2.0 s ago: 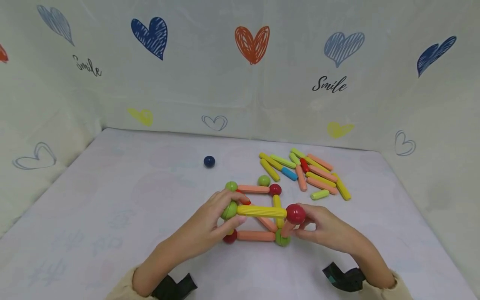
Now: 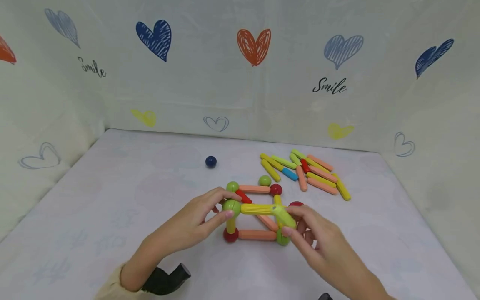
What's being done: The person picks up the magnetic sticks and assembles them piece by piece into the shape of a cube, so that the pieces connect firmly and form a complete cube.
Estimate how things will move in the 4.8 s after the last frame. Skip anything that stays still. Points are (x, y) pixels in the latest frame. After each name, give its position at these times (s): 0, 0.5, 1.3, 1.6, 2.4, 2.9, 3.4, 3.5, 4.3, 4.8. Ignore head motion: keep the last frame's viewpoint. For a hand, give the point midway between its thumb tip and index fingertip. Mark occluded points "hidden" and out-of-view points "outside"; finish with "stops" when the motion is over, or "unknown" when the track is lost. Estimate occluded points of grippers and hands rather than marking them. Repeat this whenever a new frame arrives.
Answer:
short light green magnetic stick: (284, 217) (252, 226) (247, 222) stops
long pink magnetic stick: (302, 178) (302, 178) (302, 178) (302, 178) (302, 178) (301, 180) (307, 171) (311, 170) (298, 220) (268, 239)
right hand: (281, 225) (249, 236) (254, 230) (280, 227) (301, 174) (296, 181) (305, 168) (308, 167) (296, 229) (260, 244)

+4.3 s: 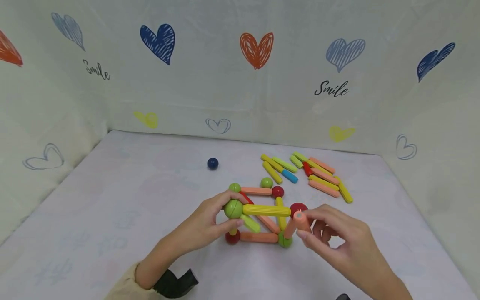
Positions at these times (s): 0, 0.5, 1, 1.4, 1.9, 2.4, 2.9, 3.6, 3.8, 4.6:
magnetic stick-and-ball cube frame: (260, 215) (260, 216) (261, 216) (260, 217) (261, 217) (260, 217) (260, 217) (257, 217) (251, 215) (247, 204)
long pink magnetic stick: (302, 222) (272, 241) (270, 236) (267, 234) (269, 233) (266, 235) (266, 235) (266, 235) (266, 235) hidden
left hand: (243, 215) (244, 215) (244, 217) (243, 218) (242, 220) (239, 223) (235, 228) (225, 209) (221, 200) (223, 169)
right hand: (298, 231) (262, 246) (260, 240) (259, 237) (261, 235) (295, 248) (281, 243) (265, 261) (253, 262) (223, 232)

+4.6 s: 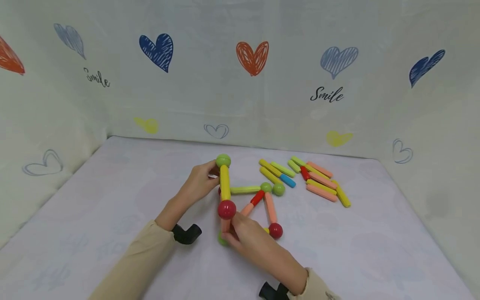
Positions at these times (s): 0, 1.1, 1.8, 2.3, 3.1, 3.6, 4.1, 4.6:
magnetic stick-and-ball cube frame: (245, 208) (244, 204) (244, 197) stops
long yellow magnetic stick: (270, 176) (270, 176) (270, 176) (270, 176) (280, 181) (283, 179) (275, 177) (261, 195)
green magnetic ball: (278, 189) (278, 189) (278, 189) (286, 187) hidden hidden (301, 199) (301, 199)
left hand: (221, 174) (221, 203) stops
right hand: (221, 237) (271, 232) (270, 227) (282, 186) (288, 191) (292, 188) (286, 185) (274, 202)

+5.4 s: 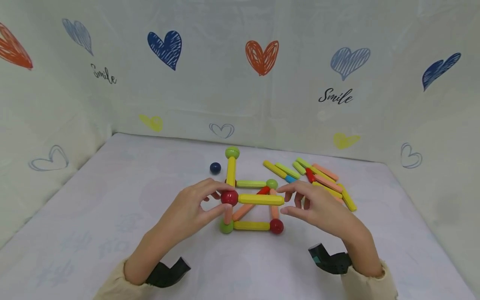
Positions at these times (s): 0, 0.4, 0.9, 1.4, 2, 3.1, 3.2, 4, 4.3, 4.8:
long yellow magnetic stick: (261, 199) (261, 199) (261, 199) (261, 199) (261, 199) (261, 199) (261, 199) (237, 228) (243, 222) (259, 201)
green magnetic ball: (308, 202) (308, 202) (308, 200) (304, 194) (294, 198) (236, 240) (236, 240) (238, 260) (252, 248) (282, 207)
right hand: (280, 204) (303, 193) (305, 202) (302, 196) (294, 200) (277, 216) (259, 227) (234, 246) (244, 236) (262, 208)

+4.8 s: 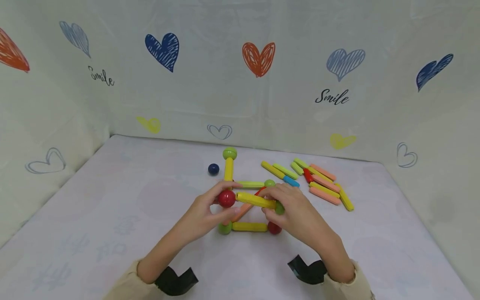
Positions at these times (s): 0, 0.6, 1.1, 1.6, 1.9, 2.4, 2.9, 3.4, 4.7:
green magnetic ball: (280, 207) (283, 201) (286, 198) stops
long pink magnetic stick: (324, 196) (324, 196) (324, 196) (324, 195) (320, 204) (296, 205) (280, 215) (279, 216) (277, 209)
right hand: (260, 209) (264, 204) (326, 186) (326, 200) (322, 209) (289, 213) (275, 227) (276, 229) (259, 230)

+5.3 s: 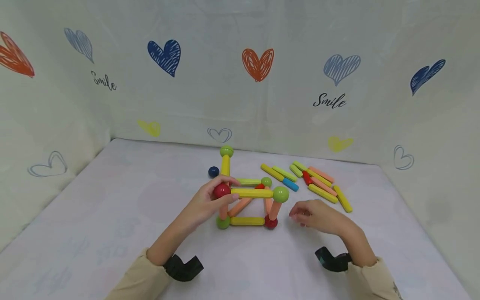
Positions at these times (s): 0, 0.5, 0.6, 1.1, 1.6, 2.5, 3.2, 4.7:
short blue magnetic stick: (290, 184) (289, 183) (288, 182) (289, 183) (302, 176) (241, 209) (239, 205) (238, 205)
left hand: (236, 191) (224, 192) (224, 193) (224, 194) (225, 194) (225, 193) (224, 193) (229, 195)
right hand: (288, 220) (289, 186) (286, 186) (286, 189) (301, 180) (240, 217) (239, 212) (270, 176)

